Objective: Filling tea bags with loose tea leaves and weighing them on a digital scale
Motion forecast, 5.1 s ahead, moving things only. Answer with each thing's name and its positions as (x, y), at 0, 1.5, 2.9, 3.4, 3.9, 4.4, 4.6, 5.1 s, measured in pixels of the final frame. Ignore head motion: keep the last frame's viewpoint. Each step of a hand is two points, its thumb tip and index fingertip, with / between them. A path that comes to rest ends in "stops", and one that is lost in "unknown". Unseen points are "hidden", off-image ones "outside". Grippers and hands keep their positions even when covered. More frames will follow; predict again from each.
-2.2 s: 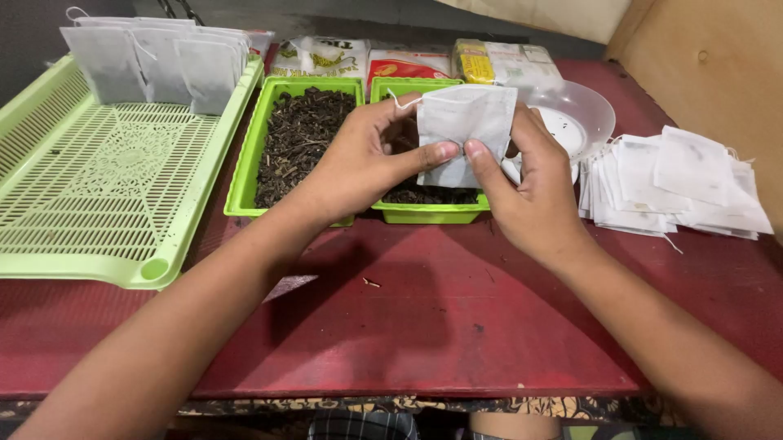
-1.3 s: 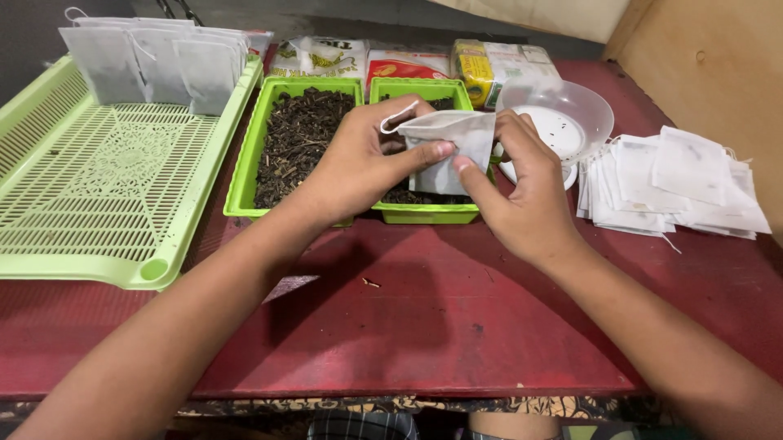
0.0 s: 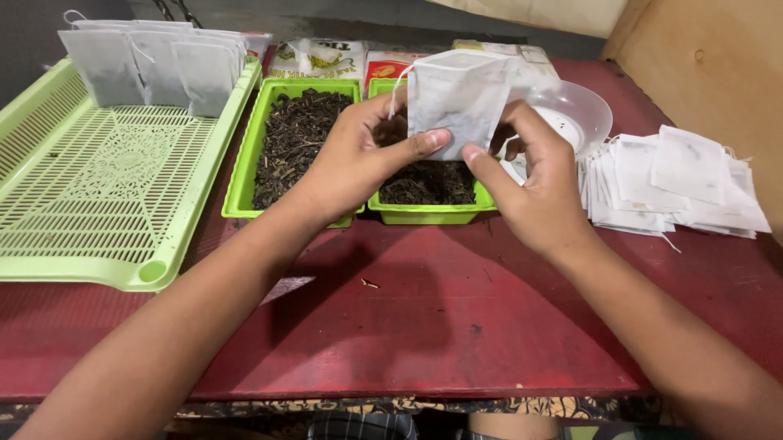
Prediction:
filled white tea bag: (458, 105) (470, 128) (451, 82) (459, 87) (476, 86) (454, 115) (457, 133) (489, 119)
left hand: (446, 139)/(453, 109) (453, 154)/(447, 142) (448, 135)/(453, 117) (450, 140)/(452, 132) (453, 152)/(447, 137) (435, 116)/(446, 102) (441, 124)/(452, 110) (484, 105)/(469, 121)
right hand: (470, 144)/(473, 129) (471, 149)/(470, 108) (467, 142)/(474, 161) (476, 148)/(472, 163) (483, 139)/(475, 123) (463, 149)/(462, 134) (473, 137)/(468, 101) (509, 107)/(502, 112)

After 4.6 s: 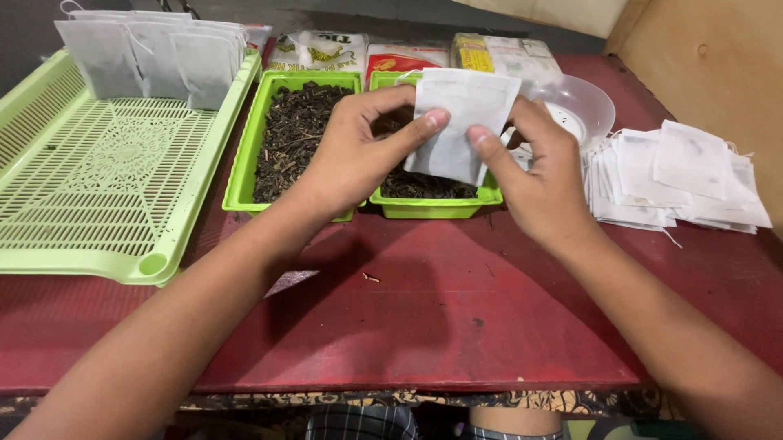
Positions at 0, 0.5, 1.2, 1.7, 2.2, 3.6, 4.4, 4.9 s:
filled white tea bag: (460, 126) (493, 112) (567, 106) (562, 109) (561, 105) (561, 113) stops
left hand: (444, 117)/(456, 102) (488, 99)/(472, 114) (555, 104)/(539, 84) (547, 95)/(544, 78) (566, 90)/(561, 76) (470, 81)/(451, 90) (475, 93)/(455, 93) (474, 99)/(456, 96)
right hand: (476, 131)/(472, 94) (513, 101)/(505, 105) (586, 101)/(623, 85) (601, 78)/(572, 114) (599, 83)/(582, 96) (670, 87)/(662, 87) (667, 97)/(648, 94) (664, 92)/(646, 88)

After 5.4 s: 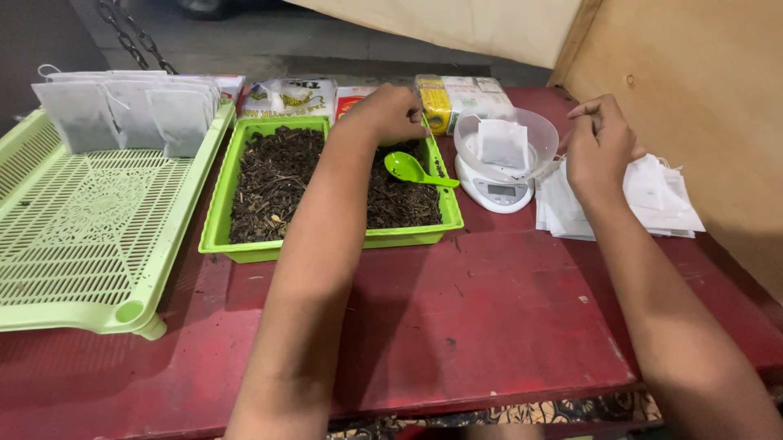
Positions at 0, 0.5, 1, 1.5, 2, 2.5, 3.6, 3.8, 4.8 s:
left hand: (426, 135)/(410, 134) (428, 131)/(406, 130) (424, 131)/(422, 126) (422, 129)/(415, 130) (428, 127)/(413, 128) (434, 122)/(415, 124) (450, 136)/(411, 132) (450, 136)/(410, 132) (411, 119)/(419, 107)
right hand: (587, 121)/(571, 117) (588, 126)/(572, 117) (588, 125)/(571, 118) (580, 121)/(567, 117) (573, 119)/(562, 116) (564, 117)/(554, 115) (562, 125)/(548, 119) stops

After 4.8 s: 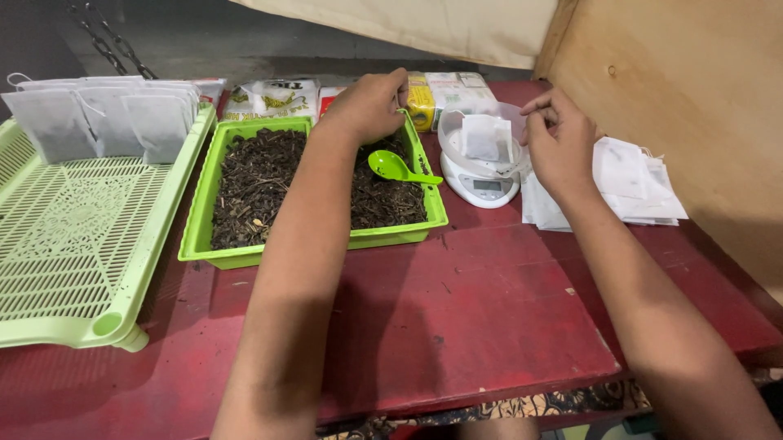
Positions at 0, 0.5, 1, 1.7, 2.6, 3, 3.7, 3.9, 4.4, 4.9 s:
filled white tea bag: (486, 138) (486, 138) (486, 138) (486, 138) (486, 138) (486, 138) (483, 138) (483, 138) (484, 136) (472, 106)
left hand: (392, 117)/(400, 105) (387, 115)/(401, 116) (382, 119)/(384, 130) (382, 127)/(383, 132) (412, 131)/(408, 130) (416, 128)/(411, 132) (419, 127)/(408, 129) (417, 127)/(406, 130) (424, 104)/(426, 104) (462, 101)/(455, 92)
right hand: (538, 121)/(525, 117) (539, 121)/(524, 118) (539, 121)/(525, 117) (538, 122)/(523, 117) (531, 116)/(519, 124) (513, 109)/(493, 127) (511, 108)/(488, 141) (506, 112)/(487, 135) (520, 98)/(495, 129) (526, 91)/(495, 85)

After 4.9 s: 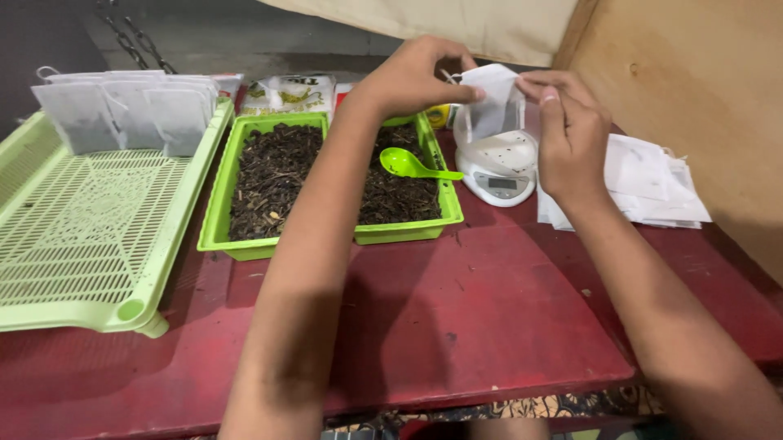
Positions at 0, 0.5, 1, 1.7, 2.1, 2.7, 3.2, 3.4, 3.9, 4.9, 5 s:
filled white tea bag: (492, 103) (465, 113) (401, 132) (98, 115) (110, 121) (105, 125) (113, 128) stops
left hand: (482, 98)/(475, 88) (462, 100)/(464, 97) (386, 105)/(403, 104) (76, 84)/(75, 77) (90, 122)/(92, 95) (118, 155)/(120, 154) (115, 155)/(100, 132) (127, 153)/(117, 143) (110, 150)/(108, 150) (130, 159)/(132, 160) (129, 153)/(114, 146)
right hand: (550, 88)/(517, 81) (488, 117)/(522, 56) (420, 127)/(417, 120) (127, 90)/(115, 90) (142, 111)/(128, 98) (135, 108)/(124, 80) (142, 112)/(126, 124) (140, 121)/(133, 136) (138, 112)/(130, 125) (150, 112)/(137, 129) (156, 116)/(145, 128)

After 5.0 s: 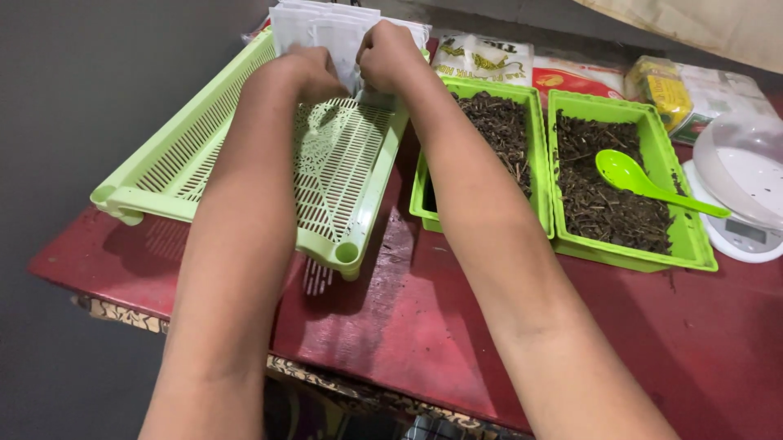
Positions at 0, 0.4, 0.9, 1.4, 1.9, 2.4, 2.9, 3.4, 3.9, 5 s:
filled white tea bag: (341, 59) (345, 59) (353, 61) (356, 67) stops
empty white tea bag: outside outside outside outside outside outside outside outside outside (702, 172)
left hand: (349, 94)/(331, 83) (351, 92)/(343, 68) (356, 81)/(352, 55) (492, 57)/(504, 45) outside outside outside outside outside (662, 117)/(666, 124)
right hand: (374, 59)/(359, 69) (378, 75)/(366, 79) (384, 46)/(380, 54) (603, 151)/(594, 144) outside outside outside outside outside (742, 168)/(765, 138)

